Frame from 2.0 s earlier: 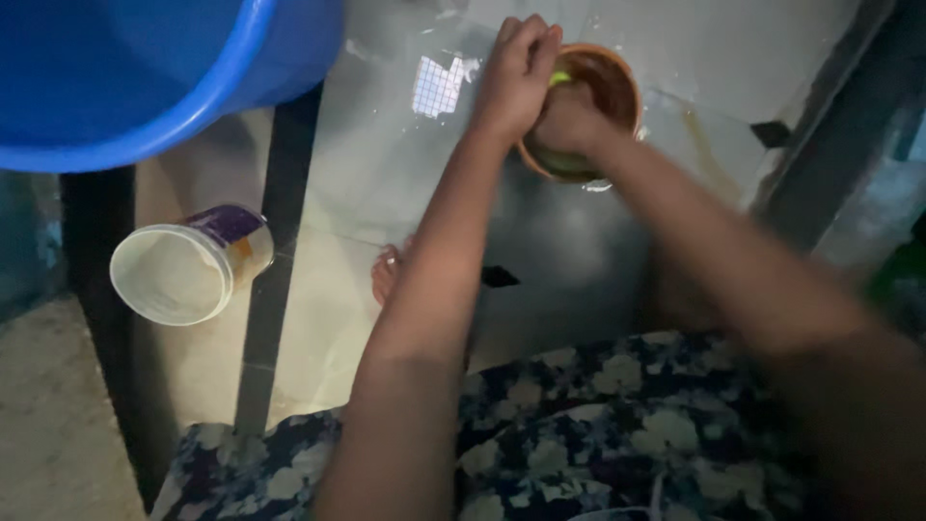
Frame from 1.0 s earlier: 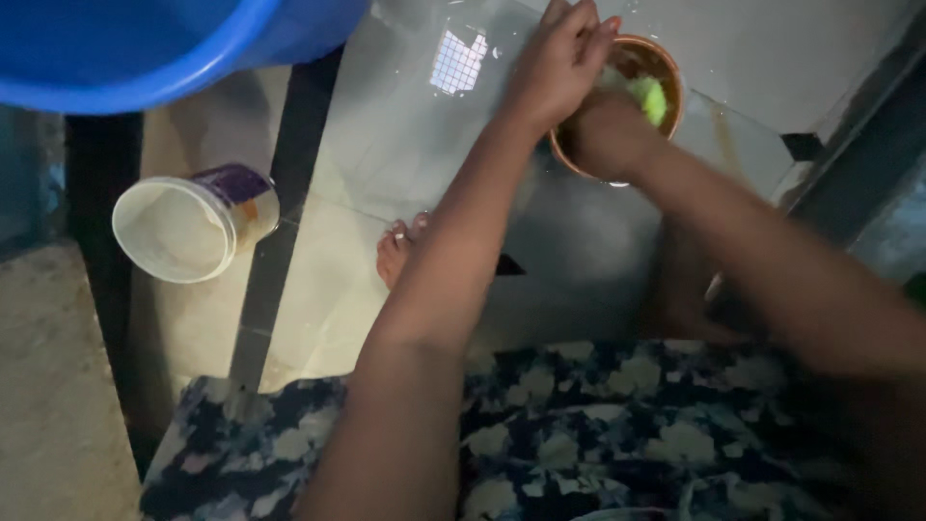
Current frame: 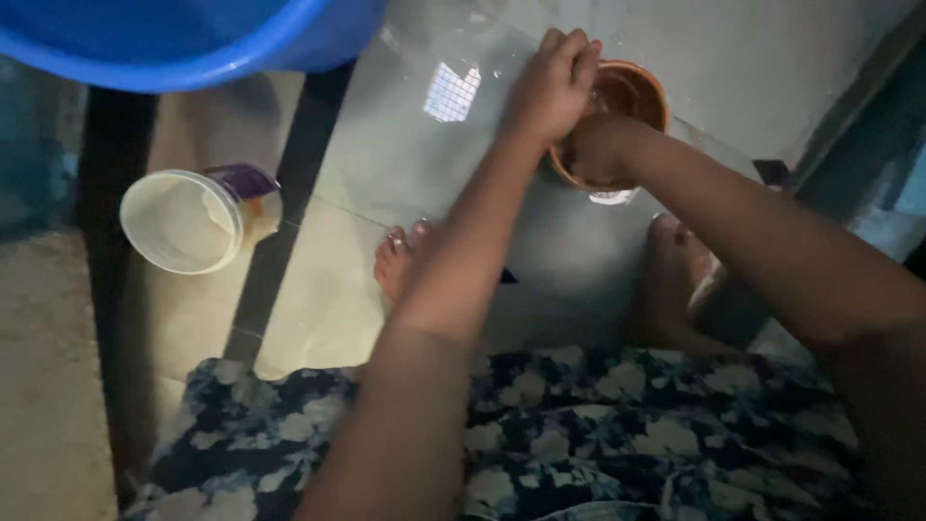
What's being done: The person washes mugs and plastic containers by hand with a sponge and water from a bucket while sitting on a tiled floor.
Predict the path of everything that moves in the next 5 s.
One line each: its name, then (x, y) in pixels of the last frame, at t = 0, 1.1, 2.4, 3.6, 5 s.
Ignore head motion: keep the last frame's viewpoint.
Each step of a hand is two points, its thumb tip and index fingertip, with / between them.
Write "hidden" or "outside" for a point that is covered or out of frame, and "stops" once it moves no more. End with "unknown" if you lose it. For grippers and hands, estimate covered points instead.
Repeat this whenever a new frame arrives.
brown plastic mug: (611, 124) (605, 136) (576, 106) (549, 133) (580, 130)
neon green sponge: hidden hidden (834, 121) (637, 68) (693, 143)
left hand: (594, 50)/(584, 56) (590, 54)/(583, 57) (527, 55)/(495, 65) (524, 137)/(545, 114) unknown
right hand: (579, 174)/(577, 152) (586, 176)/(579, 160) (728, 3)/outside (552, 59)/(552, 34) (639, 60)/(683, 54)

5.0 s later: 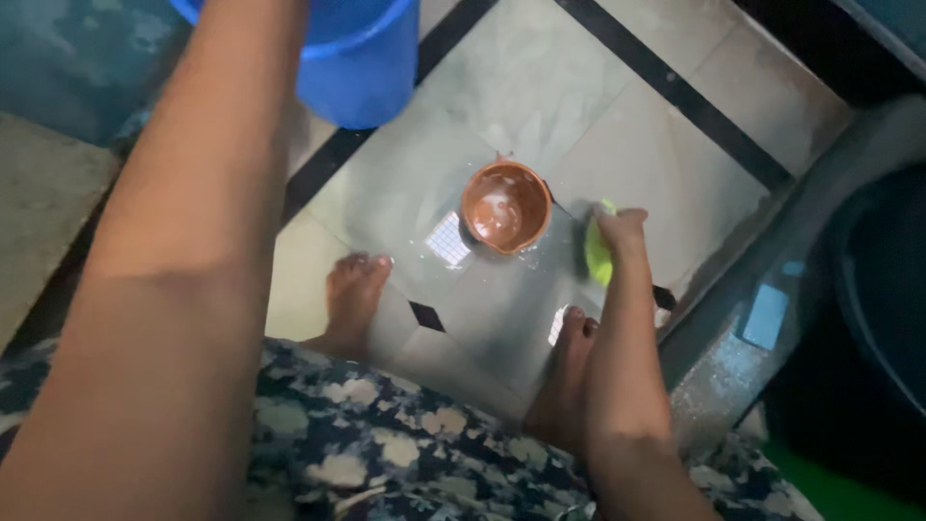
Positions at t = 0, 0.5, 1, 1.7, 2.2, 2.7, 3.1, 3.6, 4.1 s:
brown plastic mug: (506, 207) (506, 207) (506, 207) (526, 223) (519, 234) (502, 194) (506, 203) (529, 227) (520, 211)
neon green sponge: (599, 246) (606, 245) (607, 274) stops
bright orange plastic mug: hidden hidden hidden (417, 237) (428, 249) (428, 241) (414, 256) (417, 251) (434, 236)
right hand: (600, 202)/(632, 209) (623, 193)/(632, 191) (585, 157)/(573, 152) (484, 224)/(500, 202) (545, 182)/(532, 170) (490, 210)/(492, 205) (488, 234)/(483, 221) (494, 221)/(497, 205) (471, 207)/(479, 189)

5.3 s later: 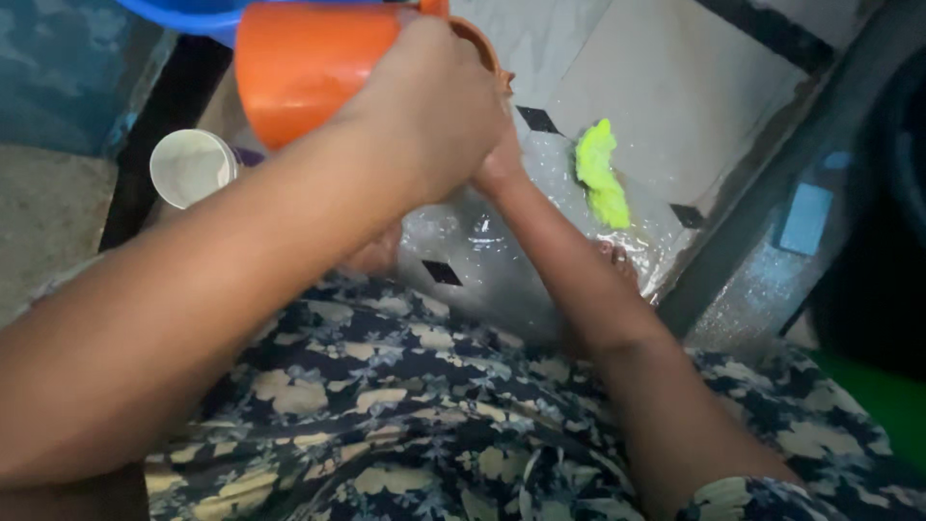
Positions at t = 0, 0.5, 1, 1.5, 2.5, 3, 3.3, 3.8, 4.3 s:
brown plastic mug: (485, 69) (519, 153) (367, 144) outside outside outside outside outside outside
bright orange plastic mug: (336, 75) (378, 127) (392, 154) (489, 111) outside outside outside outside outside
left hand: (445, 152)/(450, 132) (380, 100)/(377, 88) (464, 88)/(472, 38) (445, 27)/(456, 38) outside outside outside (246, 163)/(265, 134) (254, 205)/(257, 180)
right hand: (454, 157)/(445, 133) (546, 150)/(529, 127) outside outside outside outside outside outside outside

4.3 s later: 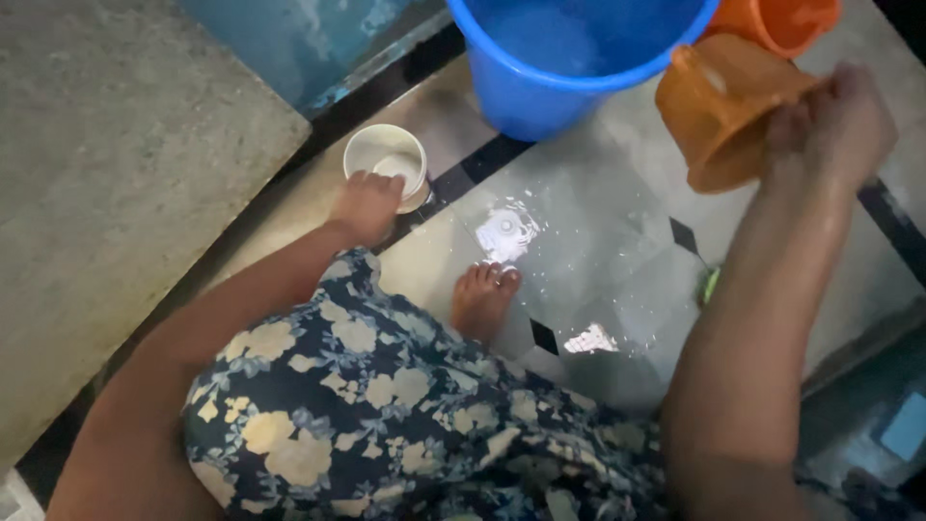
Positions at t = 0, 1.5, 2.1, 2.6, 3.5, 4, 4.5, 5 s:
neon green sponge: (710, 285) outside outside (923, 395) (711, 221) (691, 204) (696, 216) (720, 227)
white plastic container with purple label: (388, 168) (703, 248) (711, 249) (710, 250) (671, 249) (664, 262) (671, 262) (672, 243)
left hand: (387, 210)/(398, 190) (687, 257)/(696, 248) (705, 265)/(705, 246) (702, 269)/(698, 253) (663, 180)/(660, 210) (610, 190)/(630, 214) (618, 178)/(624, 207) (654, 216)/(642, 209)
right hand: (854, 68)/(837, 63) (883, 389)/outside (872, 399)/(896, 387) (896, 385)/(910, 377) (639, 244)/(675, 219) (633, 232)/(647, 210) (634, 249)/(653, 223) (666, 267)/(678, 245)

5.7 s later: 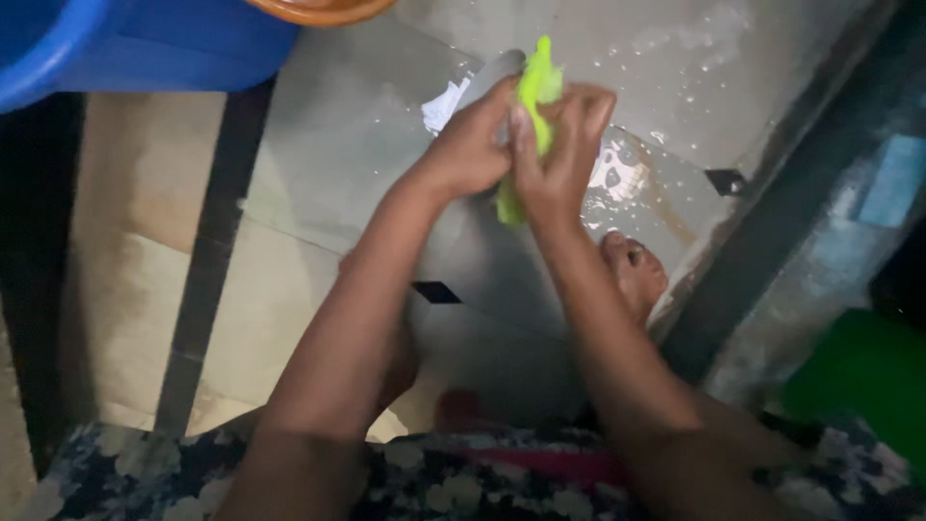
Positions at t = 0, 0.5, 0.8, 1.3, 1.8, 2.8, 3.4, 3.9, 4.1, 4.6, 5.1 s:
neon green sponge: (532, 119) (522, 116) (543, 136) (520, 124) (512, 145) (525, 162) (531, 167) (513, 209) (538, 158) (515, 227) (527, 153)
white plastic container with purple label: (499, 109) (497, 116) (504, 127) (509, 118) (510, 133) (491, 160) (488, 190) (483, 202) (497, 190) (487, 216) (495, 185)
left hand: (525, 148)/(532, 84) (528, 166)/(539, 147) (515, 190)/(540, 160) (519, 189)/(526, 166) (498, 192)/(507, 178) (453, 103)/(465, 114) (514, 132)/(503, 158) (506, 123)/(503, 144) (516, 135)/(507, 156) (514, 137)/(506, 158) (490, 109)/(494, 137)
right hand: (533, 108)/(556, 102) (529, 87)/(509, 61) (537, 85)/(512, 92) (524, 114)/(522, 95) (520, 125)/(511, 113) (551, 141)/(555, 116) (523, 95)/(527, 137) (530, 113)/(527, 134) (552, 94)/(542, 132) (550, 118)/(550, 137) (565, 92)/(554, 138)

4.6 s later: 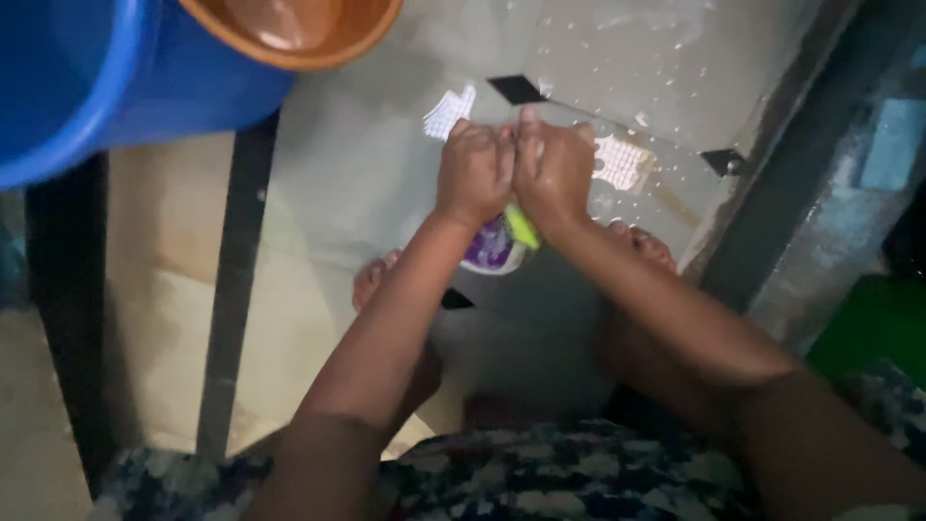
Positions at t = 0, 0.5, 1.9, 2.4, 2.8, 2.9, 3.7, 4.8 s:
neon green sponge: (521, 226) (527, 152) (552, 165) (531, 141) (514, 135) (519, 136) (529, 159) (525, 83)
white plastic container with purple label: (495, 217) (501, 186) (511, 204) (495, 176) (487, 180) (489, 188) (507, 222) (511, 141)
left hand: (515, 138)/(508, 159) (490, 114)/(496, 140) (541, 146)/(525, 172) (498, 104)/(503, 136) (483, 104)/(493, 127) (490, 113)/(488, 143) (513, 153)/(514, 169) (519, 82)/(503, 113)
right hand: (546, 117)/(547, 134) (559, 90)/(552, 135) (570, 105)/(554, 128) (564, 86)/(549, 120) (553, 75)/(532, 115) (550, 73)/(533, 115) (537, 93)/(526, 134) (532, 51)/(529, 61)

